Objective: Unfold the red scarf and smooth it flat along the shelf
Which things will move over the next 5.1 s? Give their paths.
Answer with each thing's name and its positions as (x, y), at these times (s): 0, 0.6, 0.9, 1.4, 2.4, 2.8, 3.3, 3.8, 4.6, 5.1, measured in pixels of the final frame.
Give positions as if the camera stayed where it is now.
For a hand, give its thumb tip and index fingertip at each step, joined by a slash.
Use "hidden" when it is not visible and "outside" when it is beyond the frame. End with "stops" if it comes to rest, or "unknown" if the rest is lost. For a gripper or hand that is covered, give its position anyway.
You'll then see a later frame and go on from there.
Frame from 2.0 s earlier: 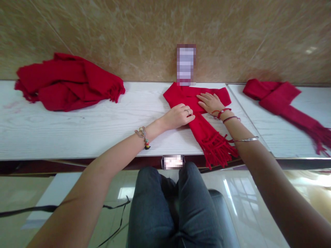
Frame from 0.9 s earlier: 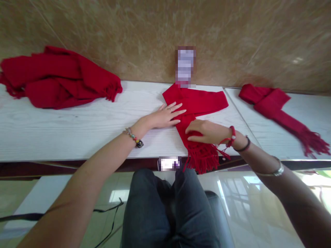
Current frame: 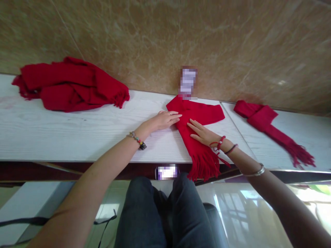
red fringed scarf: (190, 125) (187, 124) (186, 126) (185, 129) (187, 129) (186, 129) (187, 128) (188, 129) stops
left hand: (178, 120)/(181, 117) (170, 114)/(171, 105) (168, 107)/(167, 99) (163, 111)/(163, 99) (174, 113)/(176, 111) (174, 115)/(172, 105) (165, 111)/(163, 97) (186, 135)/(184, 125) (186, 130)/(190, 130) (185, 132)/(191, 131)
right hand: (189, 136)/(184, 125) (187, 131)/(186, 118) (184, 130)/(183, 119) (176, 114)/(174, 109) (179, 114)/(176, 110) (182, 114)/(181, 108) (196, 108)/(196, 102) (192, 127)/(187, 123) (197, 123)/(187, 122) (195, 125)/(189, 123)

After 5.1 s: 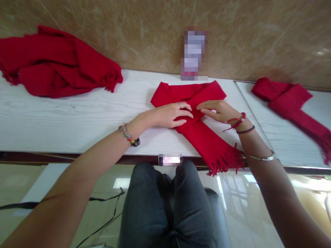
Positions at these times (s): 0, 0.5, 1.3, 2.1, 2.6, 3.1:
left hand: (186, 121)/(194, 119) (188, 125)/(196, 120) (165, 94)/(163, 79) (173, 110)/(171, 93) (176, 110)/(175, 95) (172, 98)/(166, 87)
right hand: (199, 112)/(192, 109) (201, 106)/(200, 94) (218, 96)/(221, 86) (223, 96)/(222, 93) (208, 101)/(207, 92) (219, 97)/(220, 95)

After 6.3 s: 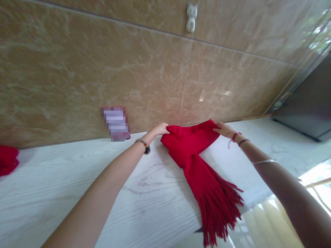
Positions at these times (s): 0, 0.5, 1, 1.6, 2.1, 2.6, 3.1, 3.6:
right hand: (213, 129)/(213, 128) (211, 125)/(211, 124) (210, 128)/(210, 128) (198, 160)/(203, 162) (210, 166)/(205, 157) (224, 179)/(222, 176) (210, 182)/(205, 166) (216, 171)/(206, 163)

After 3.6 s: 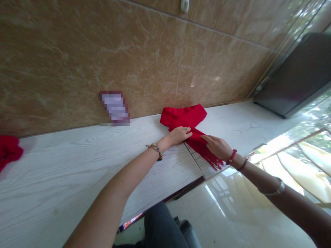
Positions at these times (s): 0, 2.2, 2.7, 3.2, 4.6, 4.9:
left hand: (187, 135)/(189, 135) (184, 141)/(189, 130) (178, 142)/(178, 129) (117, 155)/(119, 142) (173, 118)/(175, 114) (177, 113)/(173, 116)

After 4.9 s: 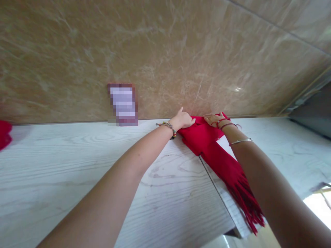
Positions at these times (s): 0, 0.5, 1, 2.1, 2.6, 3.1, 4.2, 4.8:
red fringed scarf: (206, 143) (206, 143) (207, 141) (210, 136) (210, 139) stops
red fringed scarf: (4, 134) (4, 134) (4, 134) (4, 134) (4, 134) (4, 134) (18, 129) (43, 133)
left hand: (195, 120)/(188, 123) (188, 128)/(192, 123) (186, 129)/(184, 119) (178, 133)/(183, 132) (104, 154)/(115, 145) (40, 160)/(59, 151) outside outside
right hand: (205, 118)/(202, 118) (201, 123)/(196, 120) (204, 124)/(202, 121) (196, 146)/(197, 130) (137, 156)/(141, 141) (123, 155)/(127, 144) outside (85, 141)/(87, 141)

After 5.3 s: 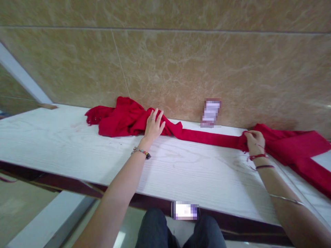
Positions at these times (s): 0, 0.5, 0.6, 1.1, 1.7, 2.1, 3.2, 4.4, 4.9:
red fringed scarf: (170, 128) (186, 139) (185, 138) (183, 140) (184, 139) (183, 139) (175, 139) (177, 131) (183, 144)
left hand: (164, 122)/(161, 111) (190, 135)/(192, 128) (185, 130)/(185, 120) (175, 130)/(171, 120) (174, 130)/(169, 119) (172, 129)/(166, 120) (173, 131)/(175, 129) (162, 123)/(166, 121) (177, 132)/(178, 132)
right hand: (246, 132)/(237, 127) (212, 134)/(212, 127) (210, 130)/(211, 122) (208, 112)/(209, 104) (206, 124)/(206, 117) (206, 126)/(207, 119) (208, 130)/(207, 123) (213, 146)/(208, 146) (211, 150)/(205, 146)

